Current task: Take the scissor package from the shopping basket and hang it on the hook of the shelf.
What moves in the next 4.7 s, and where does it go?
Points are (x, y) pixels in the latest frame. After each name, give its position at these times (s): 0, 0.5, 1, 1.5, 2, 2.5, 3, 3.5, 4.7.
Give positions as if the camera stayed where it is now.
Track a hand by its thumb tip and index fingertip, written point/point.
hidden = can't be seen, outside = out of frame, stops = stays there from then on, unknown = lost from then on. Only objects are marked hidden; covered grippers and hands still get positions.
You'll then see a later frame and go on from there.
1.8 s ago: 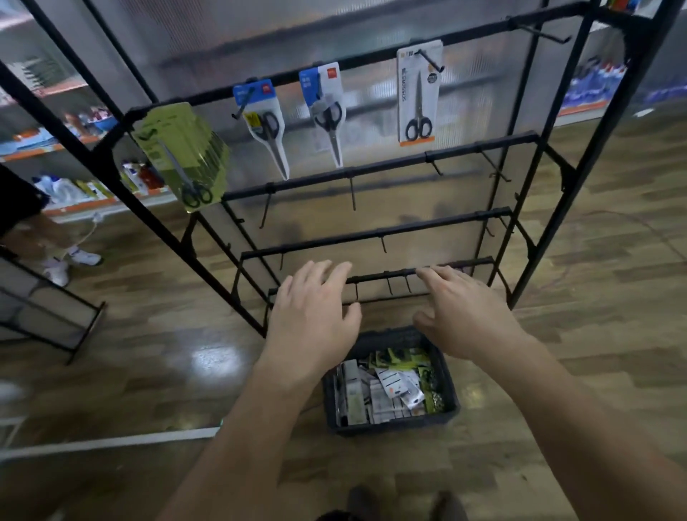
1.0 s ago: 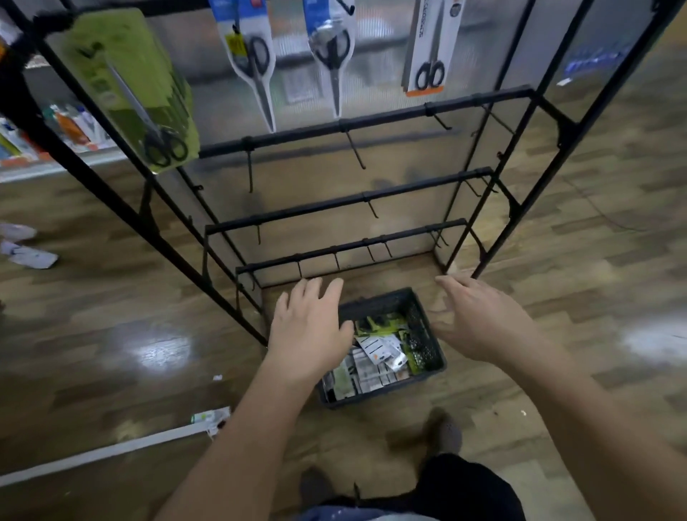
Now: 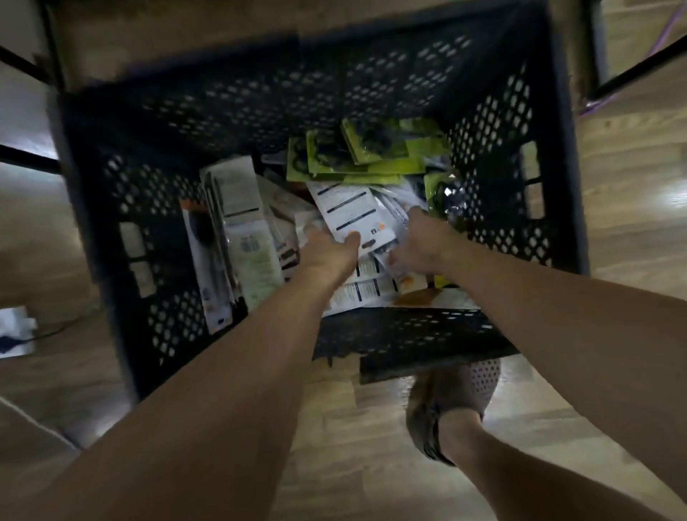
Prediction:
white and orange scissor package: (350, 213) (375, 205) hidden hidden hidden hidden hidden hidden hidden
white and orange scissor package: (395, 220) (467, 282) hidden hidden hidden hidden hidden hidden hidden
left hand: (354, 232)/(321, 234) (364, 241)/(374, 214) unknown
right hand: (387, 259)/(408, 220) (482, 291)/(482, 273) unknown

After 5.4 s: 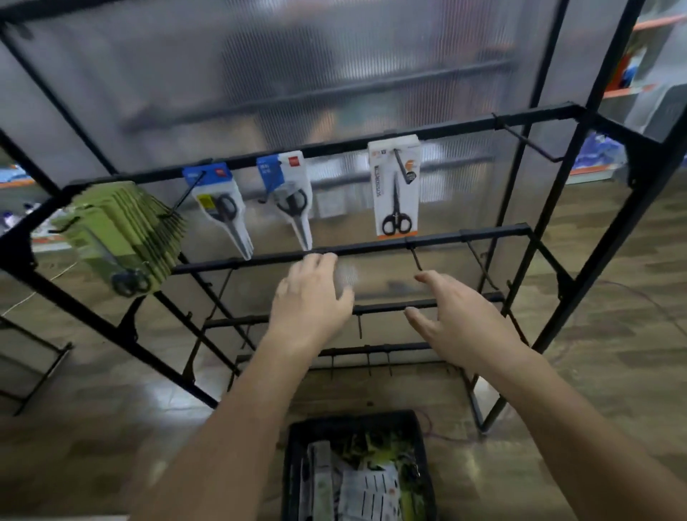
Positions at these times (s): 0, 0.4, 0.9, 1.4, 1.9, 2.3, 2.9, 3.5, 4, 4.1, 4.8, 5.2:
white and orange scissor package: hidden (365, 493) (365, 493) (365, 493) (369, 504) (371, 507) (374, 392) (386, 291) (414, 232) (416, 232) (405, 185) (400, 159)
white and orange scissor package: hidden hidden hidden hidden (377, 480) (373, 477) (323, 375) (295, 299) (340, 238) (343, 243) (372, 263) (397, 277)
left hand: (349, 282)/(334, 253) (252, 421)/(246, 368) (290, 470)/(287, 422) (342, 480)/(338, 461) (362, 482)/(362, 466) (359, 483)/(357, 481) (317, 374)/(337, 374) (284, 285)/(293, 267) (327, 253)/(325, 241) (327, 258)/(325, 246) (360, 277)/(356, 269) (385, 289)/(379, 281)
right hand: (404, 304)/(414, 270) (325, 418)/(342, 358) (354, 483)/(373, 430) (389, 492)/(396, 480) (371, 501)/(377, 492) (385, 495)/(384, 497) (395, 377)/(406, 369) (417, 258)/(421, 253) (420, 212)/(421, 210) (419, 215)/(420, 215) (409, 177)/(414, 184) (420, 200)/(441, 176)

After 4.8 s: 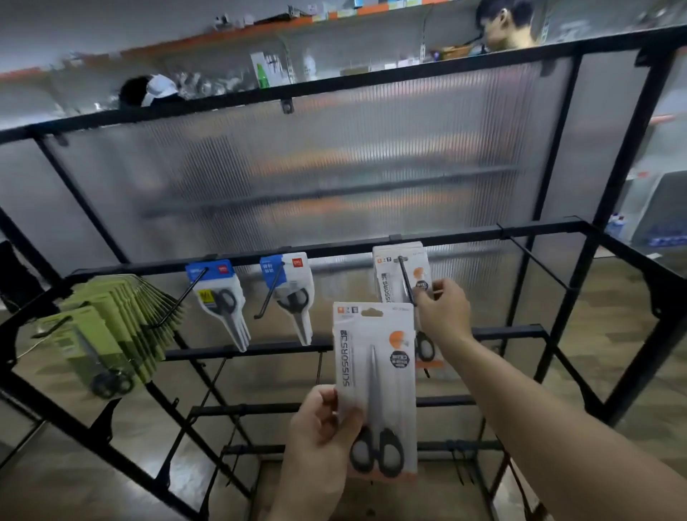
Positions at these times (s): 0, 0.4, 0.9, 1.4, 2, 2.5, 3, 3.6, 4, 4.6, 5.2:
white and orange scissor package: (411, 301) (406, 283) (406, 283) hidden hidden hidden hidden hidden hidden hidden hidden
white and orange scissor package: (375, 391) (403, 407) (411, 370) (401, 335) (403, 294) stops
left hand: (361, 411)/(357, 400) (389, 425)/(383, 413) (408, 389)/(400, 379) (399, 348)/(383, 344) (373, 370)/(369, 343) (213, 509)/(217, 435) outside/(192, 512) outside outside outside outside
right hand: (416, 286)/(420, 293) (428, 317)/(449, 290) (488, 377)/(493, 344) (479, 403)/(477, 364) (449, 418)/(447, 376) (325, 509)/(350, 434) outside outside outside outside outside

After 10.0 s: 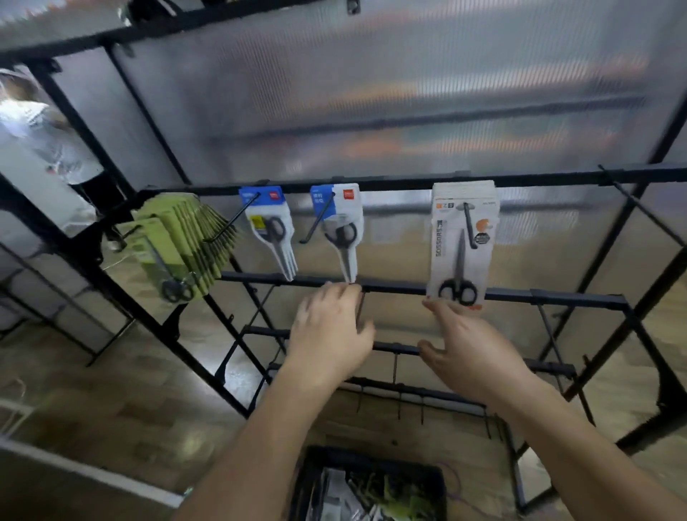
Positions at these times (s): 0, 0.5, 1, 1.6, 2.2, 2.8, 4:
left hand: (370, 315)/(359, 282) (250, 403)/(256, 352) (226, 469)/(238, 401) outside/(271, 487) outside/(222, 487) outside/(198, 466) outside/(340, 510)
right hand: (415, 335)/(423, 290) (308, 432)/(335, 372) (299, 517)/(339, 438) outside outside outside outside

